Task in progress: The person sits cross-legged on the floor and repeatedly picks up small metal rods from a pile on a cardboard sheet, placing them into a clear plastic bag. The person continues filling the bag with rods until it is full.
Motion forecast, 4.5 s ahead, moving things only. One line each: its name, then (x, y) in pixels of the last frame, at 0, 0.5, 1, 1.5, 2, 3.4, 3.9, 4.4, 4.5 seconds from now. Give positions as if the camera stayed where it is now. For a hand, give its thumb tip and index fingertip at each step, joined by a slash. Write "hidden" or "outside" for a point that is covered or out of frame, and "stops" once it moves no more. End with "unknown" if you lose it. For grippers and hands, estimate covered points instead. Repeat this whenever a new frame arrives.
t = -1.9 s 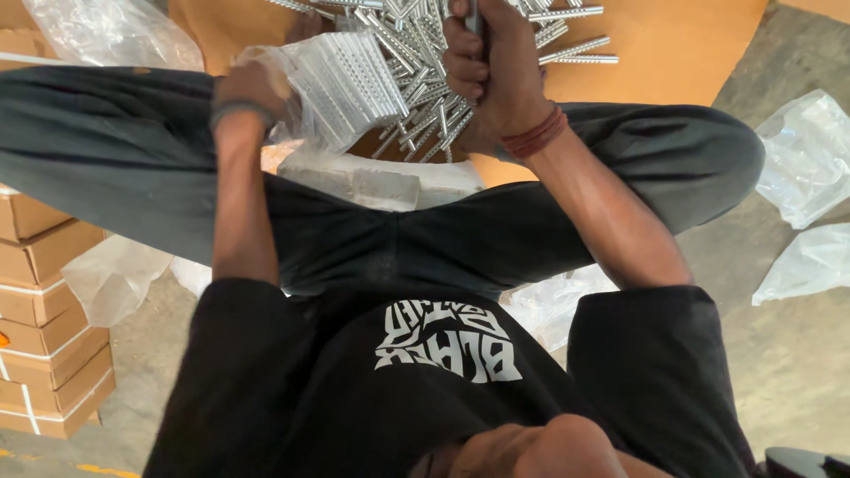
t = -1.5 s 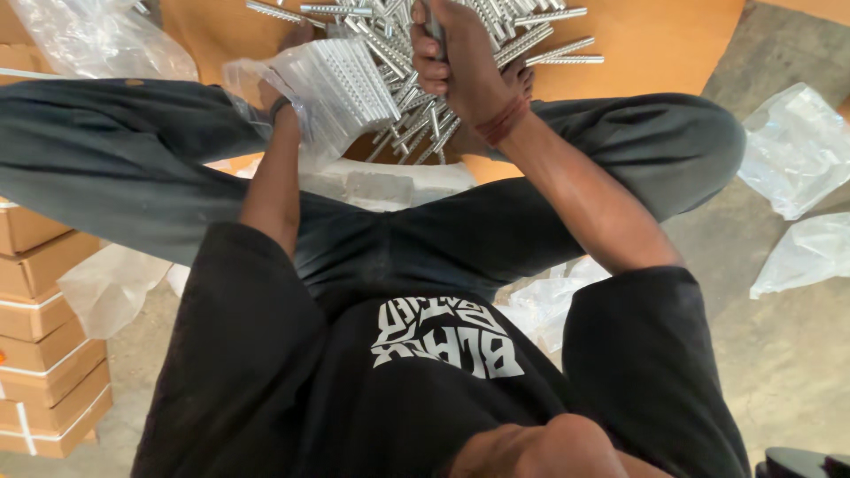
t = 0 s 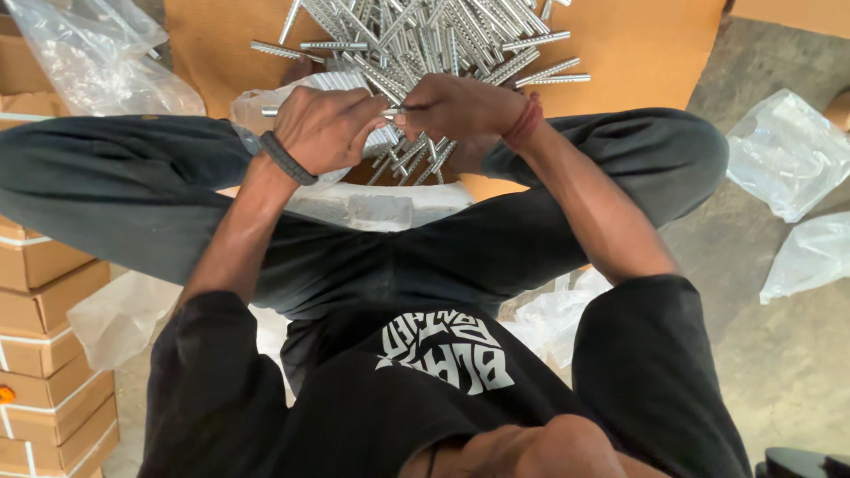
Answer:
grey metal hand tool: (402, 112) (410, 63) (425, 57) (437, 52) (400, 33) hidden hidden hidden (418, 58)
perforated silver metal rod: (325, 112) (389, 59) hidden hidden hidden hidden hidden hidden hidden
perforated silver metal rod: hidden hidden hidden hidden (268, 112) (379, 50) hidden hidden hidden
left hand: (373, 116)/(381, 100) (363, 55)/(346, 49) (318, 64)/(320, 61) (317, 128)/(309, 124) (266, 129)/(262, 114) (357, 70)/(348, 62) (312, 140)/(300, 132) (273, 105)/(256, 105) (270, 128)/(254, 121)
right hand: (398, 118)/(421, 128) (401, 70)/(433, 93) (457, 22)/(475, 48) (425, 28)/(423, 50) (398, 36)/(400, 65) unknown

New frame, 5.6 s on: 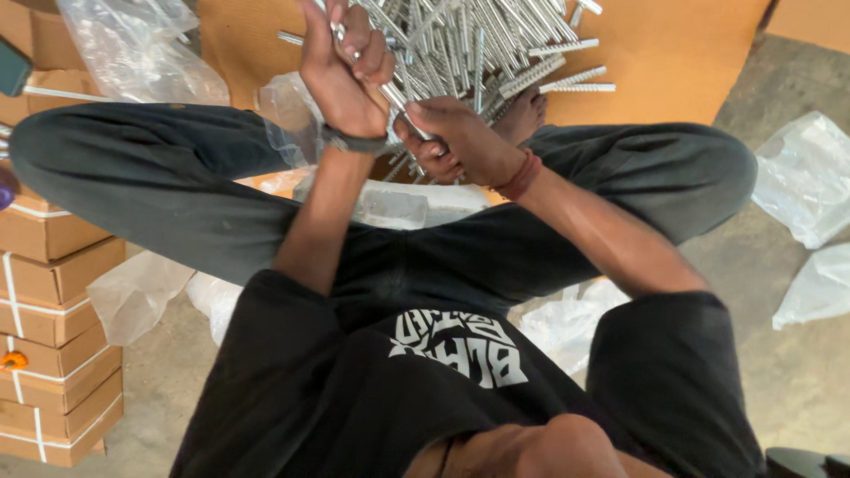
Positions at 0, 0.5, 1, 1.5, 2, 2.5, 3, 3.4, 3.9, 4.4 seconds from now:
grey metal hand tool: (418, 126) (432, 93) (449, 53) (467, 10) (428, 39) (396, 62) (393, 73) (406, 107) (492, 25) (454, 32)
perforated silver metal rod: hidden hidden hidden hidden (294, 12) (327, 11) (321, 11) (338, 2) hidden hidden
right hand: (411, 107)/(412, 141) (498, 44)/(504, 69) unknown

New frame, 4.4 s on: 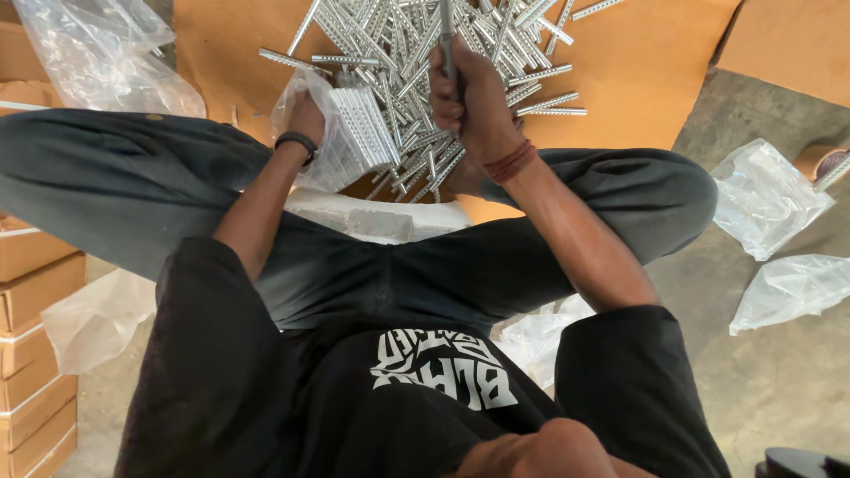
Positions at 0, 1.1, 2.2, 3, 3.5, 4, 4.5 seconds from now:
grey metal hand tool: (448, 53) (448, 81) (421, 79) (500, 29) (453, 29) (440, 86) (421, 117)
perforated silver metal rod: hidden hidden hidden hidden (306, 88) (376, 79) (361, 103)
left hand: (321, 100)/(326, 77) (320, 107)/(287, 96) (392, 81)/(372, 84) (348, 67)/(354, 38) (336, 98)/(317, 91) (373, 88)/(376, 69) (387, 99)/(387, 99)
right hand: (461, 37)/(439, 65) (454, 58)/(436, 84) (415, 91)/(430, 90) (496, 37)/(495, 67) (455, 42)/(463, 67) (424, 97)/(432, 85) (424, 119)/(435, 137)

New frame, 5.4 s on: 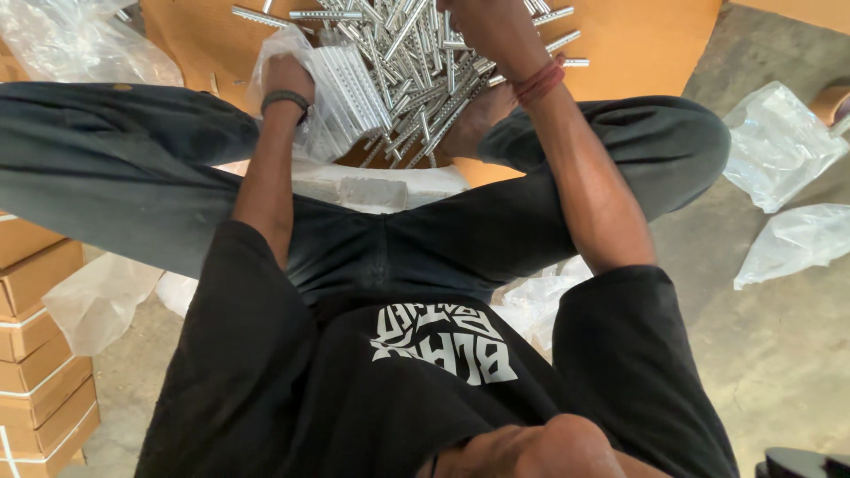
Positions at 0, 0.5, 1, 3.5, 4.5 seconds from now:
grey metal hand tool: hidden hidden outside hidden (413, 53)
left hand: (309, 59)/(301, 62) (301, 67)/(303, 61) outside (318, 62)/(310, 58) (381, 68)/(370, 62)

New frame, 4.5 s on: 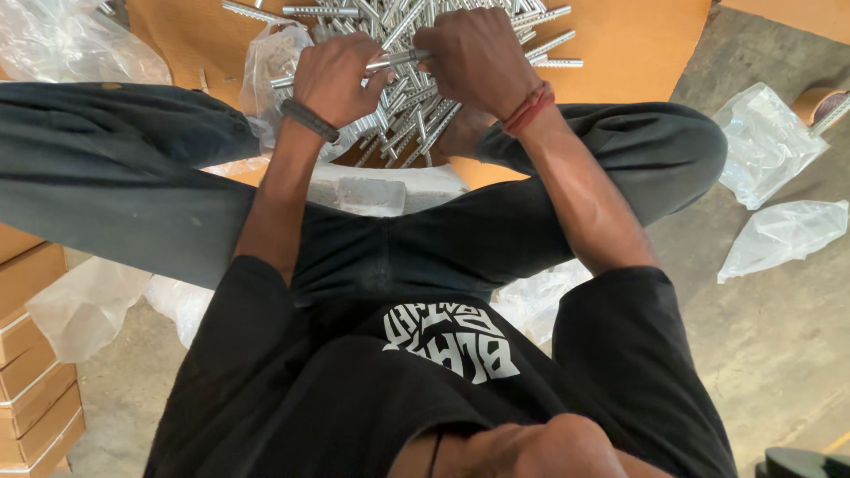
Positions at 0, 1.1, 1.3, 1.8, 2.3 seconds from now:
grey metal hand tool: (416, 54) (420, 21) (421, 16) (398, 51) (370, 77)
perforated silver metal rod: hidden hidden hidden (260, 16) (303, 33)
left hand: (383, 67)/(371, 61) (305, 77)/(291, 66) (308, 60)/(301, 58) outside outside
right hand: (425, 58)/(432, 54) (439, 20)/(453, 22) (430, 30)/(440, 22) (397, 65)/(417, 61) (372, 90)/(397, 92)

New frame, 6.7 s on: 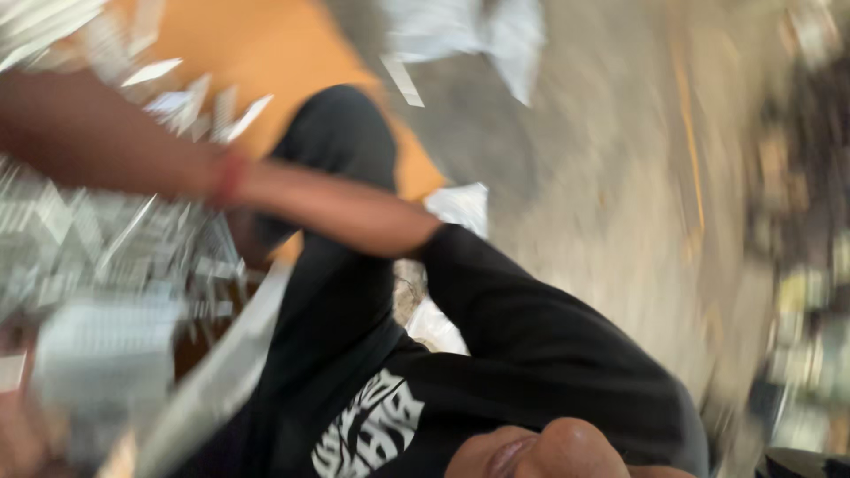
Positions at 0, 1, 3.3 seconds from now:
right hand: (60, 164)/(8, 140) outside outside/(40, 200)

